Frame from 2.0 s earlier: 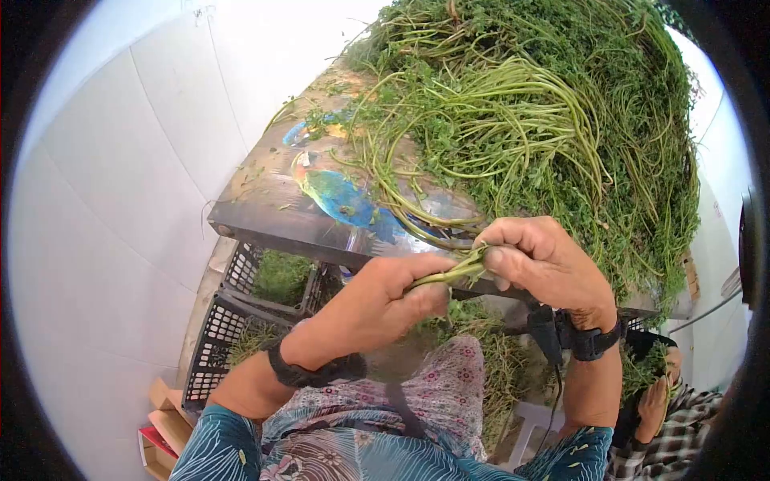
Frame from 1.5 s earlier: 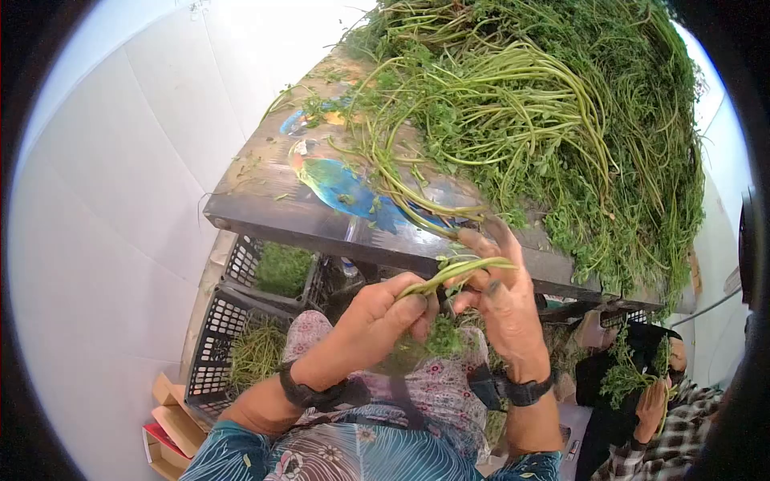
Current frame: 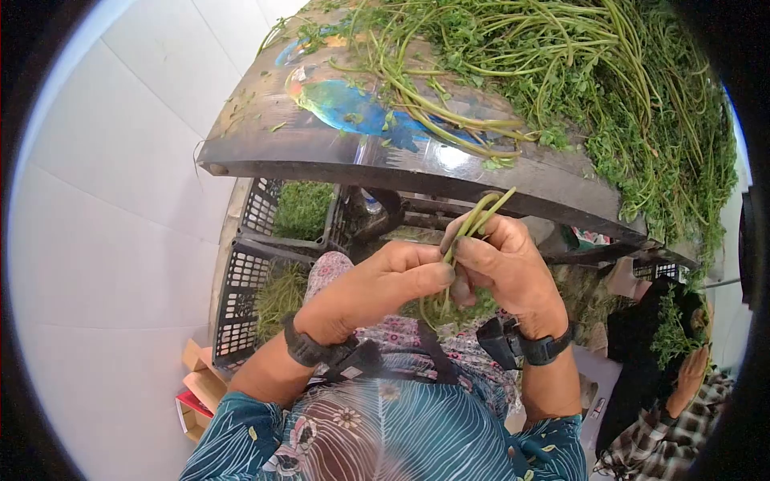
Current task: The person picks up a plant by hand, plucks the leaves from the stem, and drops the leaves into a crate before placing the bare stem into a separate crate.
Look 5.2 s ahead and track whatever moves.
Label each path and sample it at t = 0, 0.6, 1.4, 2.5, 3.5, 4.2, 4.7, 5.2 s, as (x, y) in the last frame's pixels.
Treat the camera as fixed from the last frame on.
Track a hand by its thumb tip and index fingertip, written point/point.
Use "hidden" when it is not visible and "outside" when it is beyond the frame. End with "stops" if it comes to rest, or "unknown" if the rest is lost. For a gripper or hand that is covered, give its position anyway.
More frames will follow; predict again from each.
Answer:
leafy green plant sprig: (445, 283) (406, 293) (391, 275) (401, 285) (397, 279) (417, 274) (399, 240) (415, 257)
left hand: (449, 275)/(467, 283) (413, 268)/(419, 269) (385, 260)/(384, 262) (400, 284)/(402, 283) (389, 273)/(389, 268) (403, 262)/(407, 256) (369, 218)/(377, 216) (406, 242)/(420, 242)
right hand: (458, 239)/(444, 243) (420, 308)/(430, 286) (490, 265)/(482, 253) (442, 304)/(436, 288) (470, 299)/(473, 289) (515, 240)/(504, 238) (486, 268)/(468, 269) (429, 275)/(425, 264)

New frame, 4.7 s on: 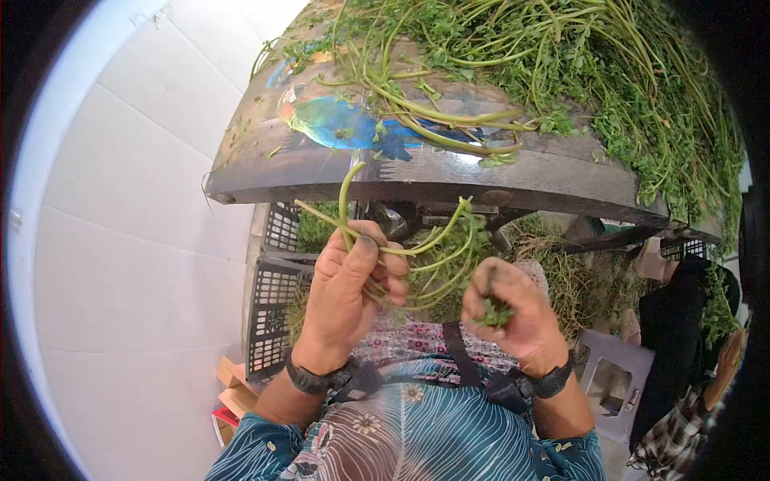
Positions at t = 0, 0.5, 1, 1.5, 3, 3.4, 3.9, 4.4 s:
leafy green plant sprig: (397, 255) (416, 271) (415, 281) (399, 278) (416, 286) (416, 286) (413, 294) (409, 295)
handful of plucked green leaves: (494, 315) (489, 313) (483, 312) (477, 310) (498, 263) (509, 273) (493, 317) hidden
left hand: (363, 237)/(373, 233) (403, 257)/(419, 255) (401, 262)/(420, 266) (370, 246)/(392, 254) (397, 277)/(399, 293) (393, 274)/(397, 291) (384, 253)/(394, 295) (380, 257)/(390, 297)
right hand: (493, 275)/(475, 276) (433, 288)/(429, 276) (437, 292)/(434, 283) (459, 283)/(445, 275) (473, 280)/(476, 258) (496, 272)/(493, 258) (470, 282)/(446, 276) (487, 255)/(480, 254)

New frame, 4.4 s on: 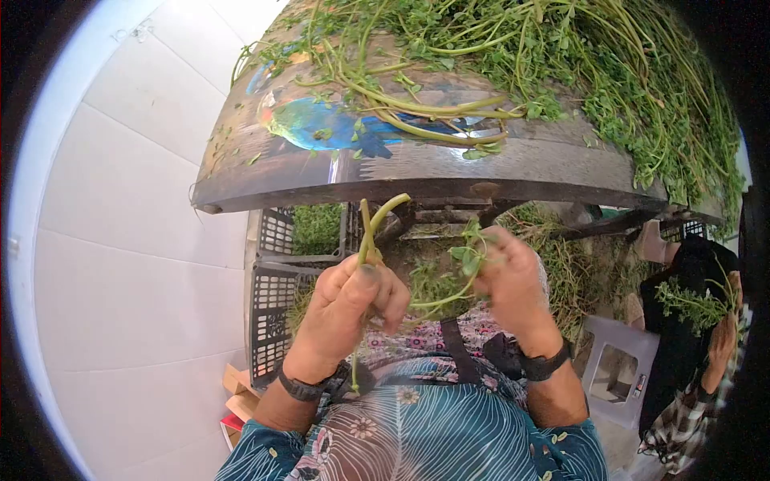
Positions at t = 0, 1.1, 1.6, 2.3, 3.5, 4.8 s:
leafy green plant sprig: (395, 298) (380, 300) (349, 272) (364, 278) (381, 315) (385, 311)
handful of plucked green leaves: hidden (498, 246) (464, 272) (412, 309) (437, 295) (461, 277)
left hand: (360, 262)/(376, 301) (350, 273)/(362, 303) (280, 227)/(315, 264) (321, 268)/(358, 279) (340, 318)/(366, 346) (350, 313)/(367, 339)
right hand: (477, 250)/(470, 249) (487, 259)/(480, 247) (434, 299)/(425, 316) (387, 320)/(380, 312) (421, 300)/(415, 283) (447, 292)/(441, 275)

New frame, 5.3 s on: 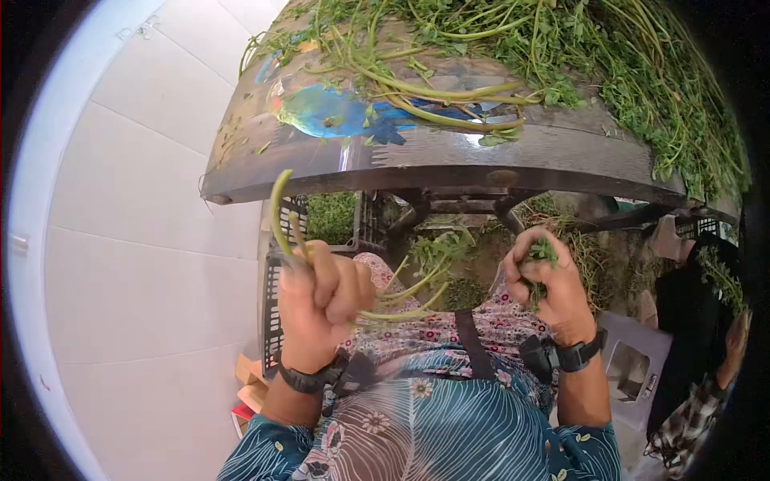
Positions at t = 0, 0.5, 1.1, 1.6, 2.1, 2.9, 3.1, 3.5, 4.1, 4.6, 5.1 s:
leafy green plant sprig: (361, 303) (355, 301) (367, 300) (363, 297) (397, 292) (364, 295) (360, 290) (364, 308) (326, 302) (286, 323) (279, 325)
handful of plucked green leaves: (539, 262) (508, 283) (480, 269) (520, 259) (446, 299) (537, 258) (522, 270) (484, 278) (507, 289) (495, 289) (494, 284)
left hand: (280, 250)/(321, 298) (267, 231)/(303, 280) (288, 234)/(322, 282) (283, 230)/(318, 279) (373, 266)/(382, 306) (288, 225)/(324, 277) (277, 219)/(314, 271) (285, 242)/(324, 296) (263, 234)/(290, 286) (244, 281)/(263, 315) (242, 285)/(261, 315)
right hand: (521, 268)/(520, 246) (483, 266)/(467, 274) (453, 288)/(443, 273) (490, 249)/(489, 244) (457, 293)/(454, 284) (531, 232)/(526, 230) (502, 254)/(495, 255) (453, 275)/(445, 279) (499, 269)/(494, 254) (488, 266)/(487, 258) (489, 270)/(485, 259)

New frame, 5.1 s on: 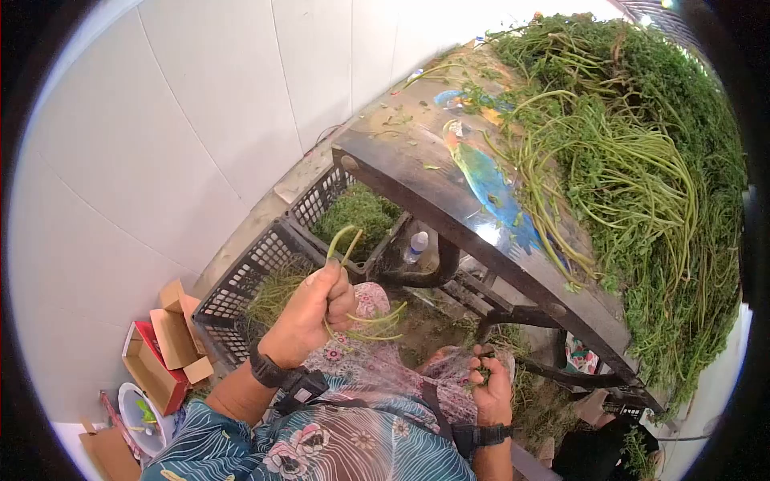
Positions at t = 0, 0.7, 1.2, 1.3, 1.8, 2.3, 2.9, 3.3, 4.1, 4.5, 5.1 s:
leafy green plant sprig: (344, 313) (308, 292) (288, 280) (290, 281) (292, 286) (291, 289) (292, 277) (332, 286) (406, 317) (392, 303) (392, 310)
handful of plucked green leaves: (484, 369) (444, 337) (438, 324) (439, 326) (439, 332) (440, 337) hidden hidden hidden hidden hidden
right hand: (487, 358)/(486, 349) (445, 325)/(442, 321) (435, 312)/(434, 307) (438, 316)/(437, 312) (437, 318)/(435, 315) (439, 323)/(437, 323) (400, 244)/(396, 239) (396, 312)/(388, 289) (449, 313)/(440, 309) (443, 331)/(440, 320) (442, 344)/(442, 334)

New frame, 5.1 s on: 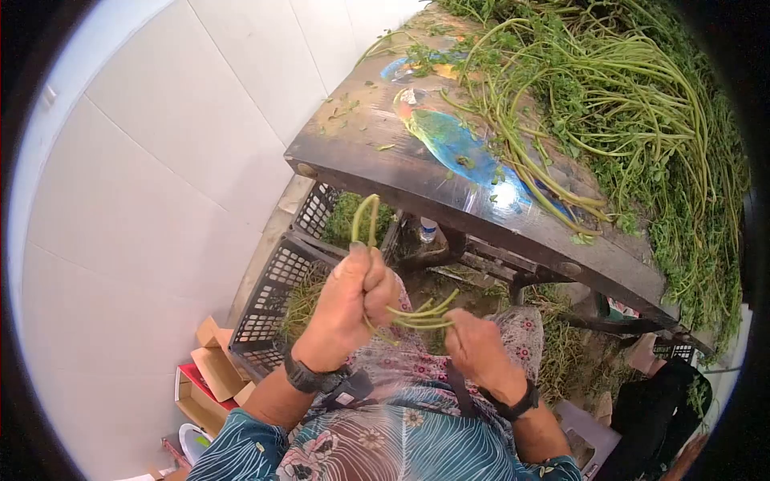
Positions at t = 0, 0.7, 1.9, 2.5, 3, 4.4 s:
leafy green plant sprig: (385, 308) (317, 300) (301, 298) (301, 298) hidden hidden
bunch of long leafy green stalks: (515, 154) (515, 154) (515, 154) (515, 154) (515, 154) (540, 14)
small clump of plucked green leaves: hidden (507, 311) (471, 323) hidden hidden hidden
left hand: (358, 238)/(365, 286) (294, 248)/(306, 272) (366, 319)/(375, 316) (381, 319)/(391, 312) (450, 186)/(457, 178) (458, 148)/(465, 141)
right hand: (451, 331)/(449, 320) (510, 292)/(507, 288) (475, 309)/(469, 306) (447, 279)/(435, 274) (515, 346)/(503, 336) unknown

